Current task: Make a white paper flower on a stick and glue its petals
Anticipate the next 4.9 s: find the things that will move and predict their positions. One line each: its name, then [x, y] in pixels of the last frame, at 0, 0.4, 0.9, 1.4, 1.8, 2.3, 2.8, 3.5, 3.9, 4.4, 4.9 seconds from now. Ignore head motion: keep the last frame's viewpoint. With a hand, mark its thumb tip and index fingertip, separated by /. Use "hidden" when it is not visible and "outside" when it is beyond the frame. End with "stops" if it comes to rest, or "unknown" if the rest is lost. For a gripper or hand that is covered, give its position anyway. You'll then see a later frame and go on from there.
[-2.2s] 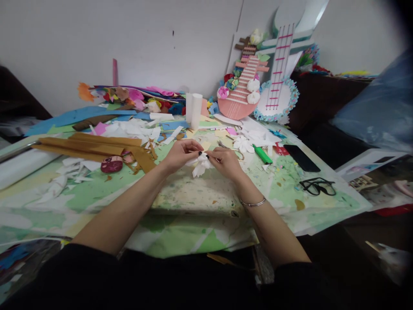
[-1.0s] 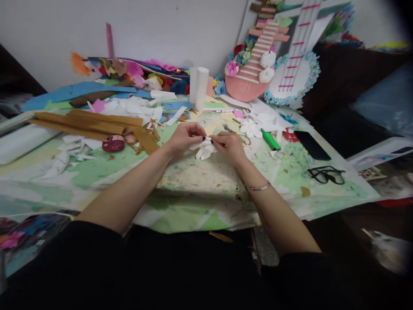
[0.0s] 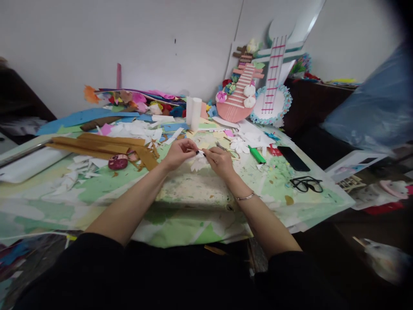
white paper flower: [200, 161] [199, 157] [200, 154] [200, 155] [199, 155] [193, 151] [198, 153] [201, 156] [200, 157] [196, 160] [199, 165]
thin wooden stick: [203, 151] [203, 147] [207, 146] [207, 147] [207, 147] [210, 141] [208, 145] [208, 146] [206, 147] [200, 155] [204, 147]
left hand: [199, 154]/[196, 151] [194, 144]/[199, 146] [195, 157]/[200, 148] [200, 156]/[201, 149] [201, 156]/[201, 149] [197, 150]/[196, 147] [202, 157]/[200, 152] [204, 156]/[202, 153] [204, 158]/[203, 154] [202, 156]/[196, 153] [205, 160]/[201, 159]
right hand: [206, 154]/[200, 152] [207, 152]/[201, 151] [210, 150]/[204, 149] [209, 150]/[203, 149] [208, 150]/[202, 149] [215, 147]/[209, 142] [201, 156]/[208, 152] [208, 154]/[209, 149] [205, 155]/[207, 154] [202, 163]/[203, 160] [212, 149]/[208, 147]

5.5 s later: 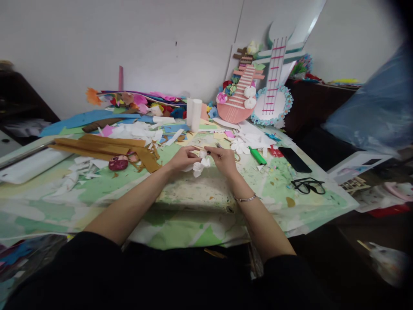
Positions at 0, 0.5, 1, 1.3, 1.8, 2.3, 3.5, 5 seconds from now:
right hand: [212, 152]/[204, 148] [212, 153]/[201, 150] [209, 153]/[199, 152] [209, 154]/[199, 153] [208, 154]/[199, 151] [205, 155]/[205, 145] [204, 155]/[210, 158] [205, 154]/[214, 158]

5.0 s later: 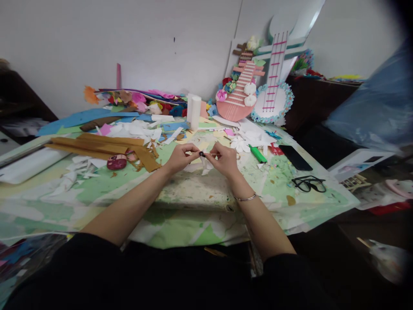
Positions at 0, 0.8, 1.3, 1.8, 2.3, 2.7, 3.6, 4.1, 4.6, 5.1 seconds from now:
right hand: [204, 153]/[214, 157] [204, 154]/[208, 155] [205, 152]/[203, 153] [206, 151]/[204, 152] [204, 153]/[207, 155] [206, 152]/[204, 153] [205, 153]/[205, 154] [207, 153]/[210, 160] [206, 153]/[209, 157] [205, 154]/[208, 156]

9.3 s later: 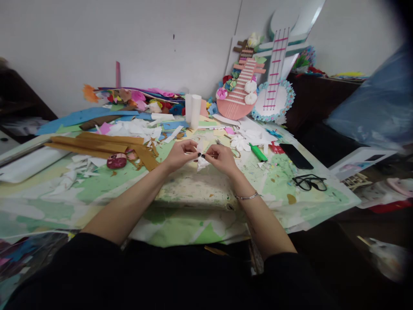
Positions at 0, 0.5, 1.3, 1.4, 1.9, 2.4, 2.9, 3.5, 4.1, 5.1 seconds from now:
thin wooden stick: [201, 153] [201, 153] [206, 152] [212, 149] [216, 143] [207, 146] [203, 147] [201, 149] [200, 150] [202, 153]
left hand: [202, 154]/[197, 148] [202, 155]/[197, 147] [202, 154]/[196, 148] [200, 153]/[196, 147] [201, 158]/[200, 150] [202, 163]/[205, 150] [200, 160]/[205, 153] [202, 150]/[201, 151] [205, 152]/[203, 152] [206, 154]/[203, 157]
right hand: [205, 155]/[208, 157] [205, 156]/[210, 158] [214, 153]/[210, 154] [218, 152]/[215, 153] [223, 144]/[220, 146] [217, 152]/[206, 145] [219, 153]/[205, 146] [214, 153]/[200, 148] [210, 148]/[206, 151] [207, 151]/[206, 153]

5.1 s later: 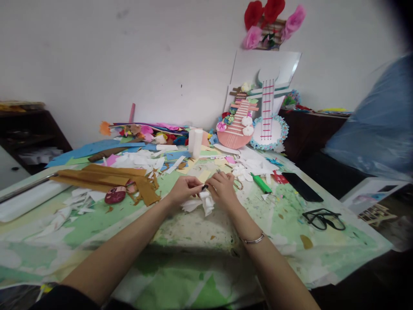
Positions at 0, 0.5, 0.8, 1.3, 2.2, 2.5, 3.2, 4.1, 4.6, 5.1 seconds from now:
white paper flower: [203, 201] [203, 201] [203, 198] [202, 195] stops

